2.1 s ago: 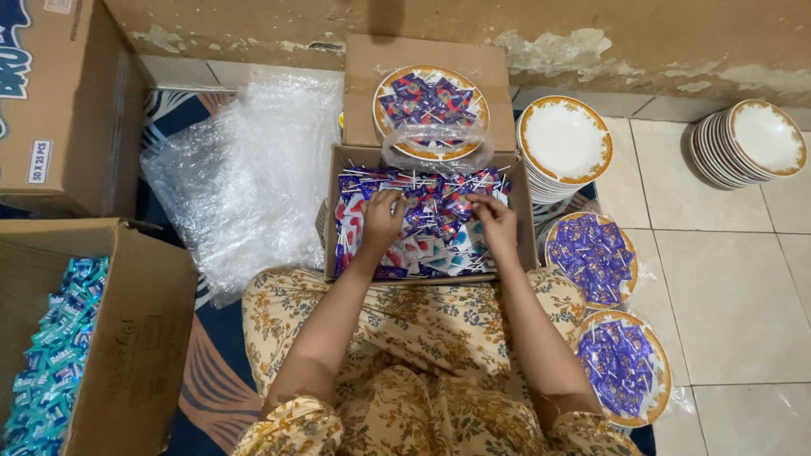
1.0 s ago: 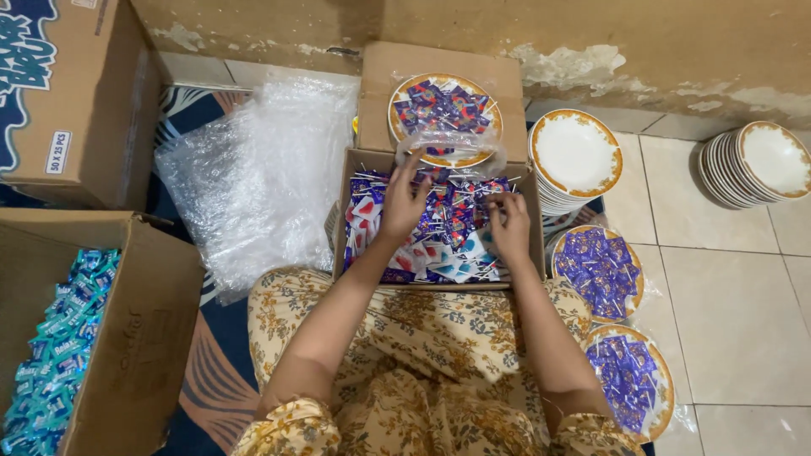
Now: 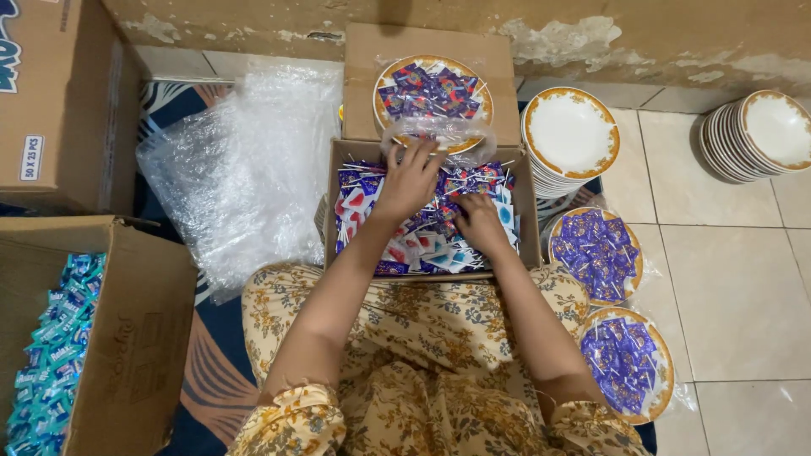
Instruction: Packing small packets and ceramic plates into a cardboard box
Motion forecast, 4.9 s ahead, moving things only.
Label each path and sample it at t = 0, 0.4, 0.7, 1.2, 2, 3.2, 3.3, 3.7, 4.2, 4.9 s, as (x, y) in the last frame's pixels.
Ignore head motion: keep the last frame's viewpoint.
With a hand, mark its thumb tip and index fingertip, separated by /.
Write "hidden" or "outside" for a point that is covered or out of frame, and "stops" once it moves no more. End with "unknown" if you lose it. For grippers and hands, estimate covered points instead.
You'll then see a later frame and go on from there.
purple lollipop packet: hidden hidden hidden hidden hidden hidden hidden (486, 192) (466, 173) hidden
left hand: (435, 172)/(444, 155) (411, 206)/(424, 196) (422, 204)/(434, 195) (420, 205)/(436, 186) (402, 201)/(415, 188) (427, 198)/(440, 190) (424, 211)/(438, 199) (425, 207)/(438, 181) (430, 208)/(433, 203) (408, 194)/(411, 190)
right hand: (455, 217)/(450, 203) (464, 205)/(469, 200) (495, 189)/(500, 185) (497, 188)/(500, 182) (436, 162)/(451, 142) (468, 224)/(466, 201) (462, 225)/(464, 206) (494, 195)/(495, 192) (484, 175)/(476, 167) (451, 159)/(450, 145)

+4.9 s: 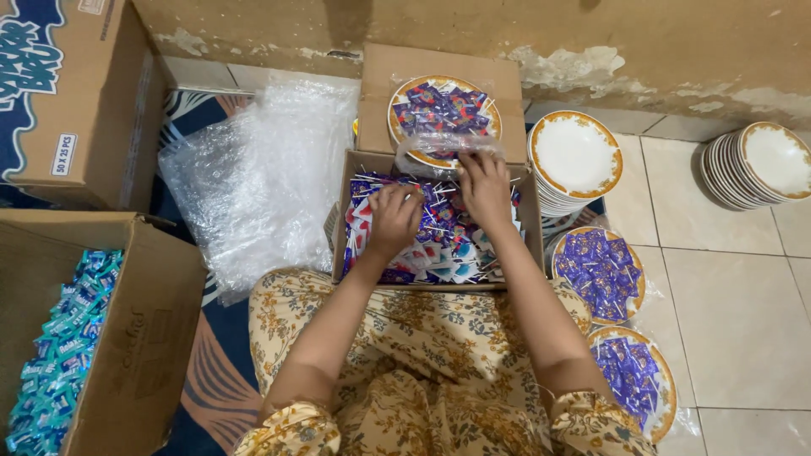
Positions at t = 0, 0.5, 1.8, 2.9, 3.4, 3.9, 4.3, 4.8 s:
purple lollipop packet: hidden hidden hidden hidden hidden hidden (437, 197) (476, 161)
left hand: (418, 202)/(421, 198) (429, 162)/(435, 152) (430, 222)/(441, 212) (441, 230)/(443, 219) (405, 202)/(405, 184) (393, 199)/(392, 197) (425, 200)/(422, 189) (433, 181)/(445, 149)
right hand: (461, 171)/(460, 158) (474, 209)/(472, 207) (473, 230)/(474, 224) (497, 201)/(499, 199) (473, 168)/(475, 165) (443, 158)/(456, 155) (427, 207)/(432, 187) (482, 176)/(485, 150)

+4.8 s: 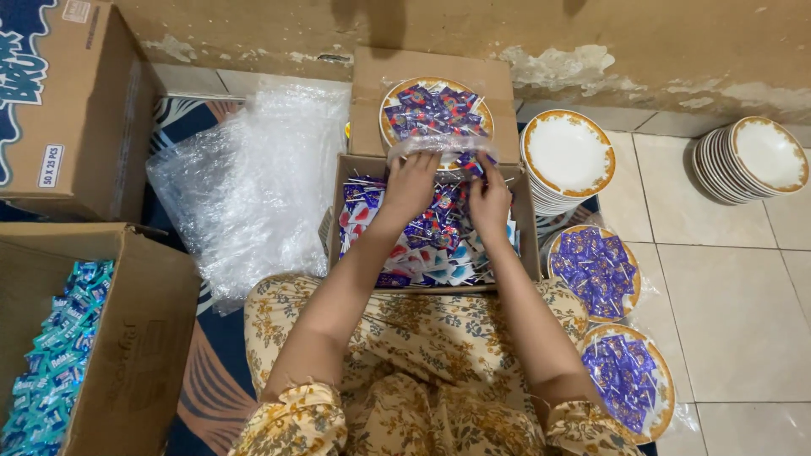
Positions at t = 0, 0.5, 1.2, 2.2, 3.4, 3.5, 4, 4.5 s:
left hand: (427, 185)/(439, 153) (426, 185)/(425, 148) (433, 180)/(434, 153) (427, 182)/(435, 149) (446, 247)/(448, 233) (443, 245)/(448, 235) (388, 210)/(389, 205) (405, 221)/(402, 205)
right hand: (476, 180)/(479, 154) (440, 167)/(442, 149) (447, 158)/(456, 159) (462, 138)/(467, 130) (474, 228)/(477, 206) (474, 219)/(475, 206) (474, 176)/(470, 169) (420, 214)/(420, 196)

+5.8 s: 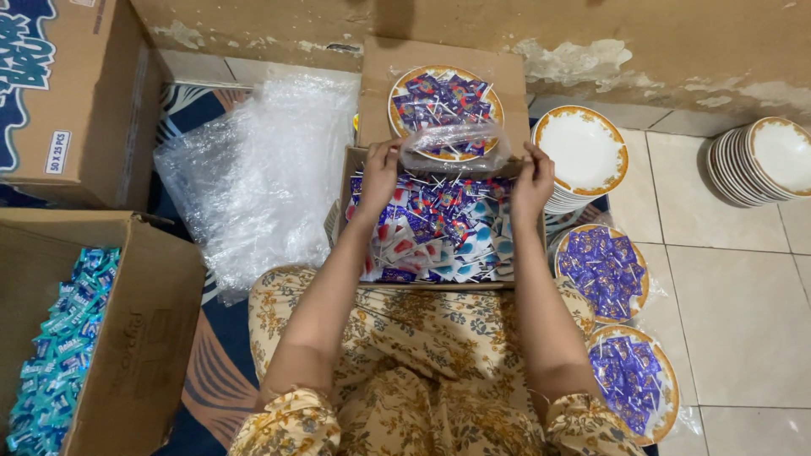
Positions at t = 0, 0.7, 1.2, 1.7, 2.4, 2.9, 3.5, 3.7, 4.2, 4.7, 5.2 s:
clear plastic bag: (451, 139) (446, 144) (444, 150) (444, 152) (444, 159) (444, 165) (442, 170) stops
left hand: (393, 150)/(403, 142) (407, 165)/(403, 156) (394, 177)/(392, 160) (411, 195)/(406, 177) (389, 211)/(388, 199) (387, 218)/(383, 213) (380, 237)/(382, 226) (373, 233)/(376, 228) (384, 228)/(382, 223) (379, 230)/(381, 224) (385, 236)/(377, 225)
right hand: (528, 160)/(526, 145) (475, 173)/(485, 159) (496, 186)/(501, 175) (471, 193)/(478, 186) (497, 210)/(505, 197) (490, 221)/(495, 216) (494, 244)/(495, 237) (493, 245)/(492, 239) (482, 245)/(493, 230) (480, 251)/(503, 222) (493, 244)/(496, 237)

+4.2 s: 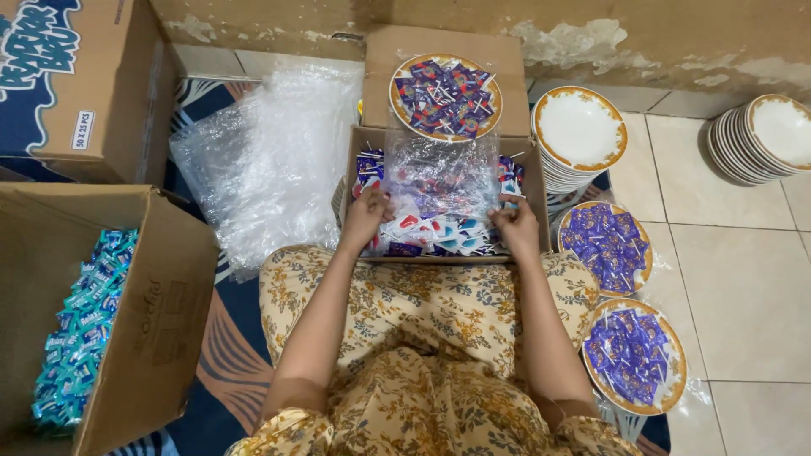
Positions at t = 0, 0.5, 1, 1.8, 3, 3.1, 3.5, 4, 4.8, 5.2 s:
gold-rimmed plate of lollipop packets: (446, 98) (446, 98) (446, 98) (446, 98) (446, 98) (446, 99) (444, 106) (466, 151) (523, 163) (564, 159)
clear plastic bag: (442, 148) (442, 148) (443, 149) (443, 148) (442, 145) (443, 145) (442, 149) (456, 179) (506, 182) (565, 163)
left hand: (389, 200)/(388, 197) (385, 203)/(386, 198) (390, 208)/(383, 197) (384, 204)/(387, 197) (394, 134)/(388, 131) (401, 116)/(403, 121) (410, 114)/(415, 119) (422, 158)/(432, 155) (435, 203)/(445, 183) (497, 137)/(508, 129)
right hand: (485, 214)/(495, 200) (482, 219)/(504, 190) (495, 215)/(498, 208) (488, 217)/(494, 212) (484, 213)/(482, 198) (486, 216)/(478, 201) (480, 222)/(478, 205) (538, 164)/(497, 167) (582, 172)/(568, 170) (627, 171)/(612, 164)

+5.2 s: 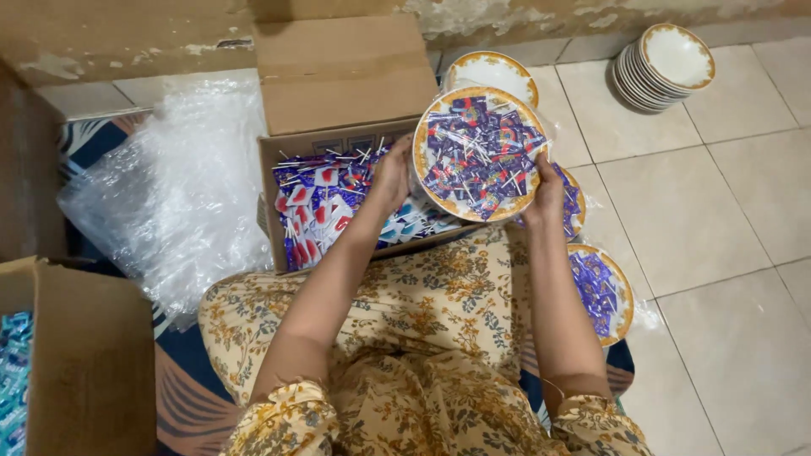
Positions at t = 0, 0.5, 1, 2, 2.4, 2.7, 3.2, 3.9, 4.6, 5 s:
gold-rimmed plate of lollipop packets: (480, 153) (527, 149) (526, 150) (554, 213) stops
clear plastic bag: (478, 160) (526, 152) (527, 152) (553, 214) stops
empty gold-rimmed plate: (492, 76) (492, 76) (492, 76) (527, 29) (520, 48) (526, 43) (383, 60) (337, 85) stops
clear plastic bag: hidden hidden hidden hidden hidden hidden hidden (243, 162) (243, 162) (235, 146)
left hand: (410, 144)/(420, 134) (486, 119)/(468, 116) (502, 114)/(487, 111) (483, 69)/(466, 83) (491, 90)/(485, 104) (474, 99)/(462, 89) (355, 122)/(334, 110) (255, 176)/(246, 162) (274, 233)/(271, 211) (241, 200)/(247, 205)
right hand: (540, 155)/(526, 151) (571, 169)/(573, 159) (562, 178)/(572, 167) (529, 129)/(534, 123) (523, 129)/(530, 137) (536, 118)/(540, 115) (416, 112)/(422, 111) (370, 168)/(371, 182) (358, 178)/(367, 189) (361, 163)/(363, 176)

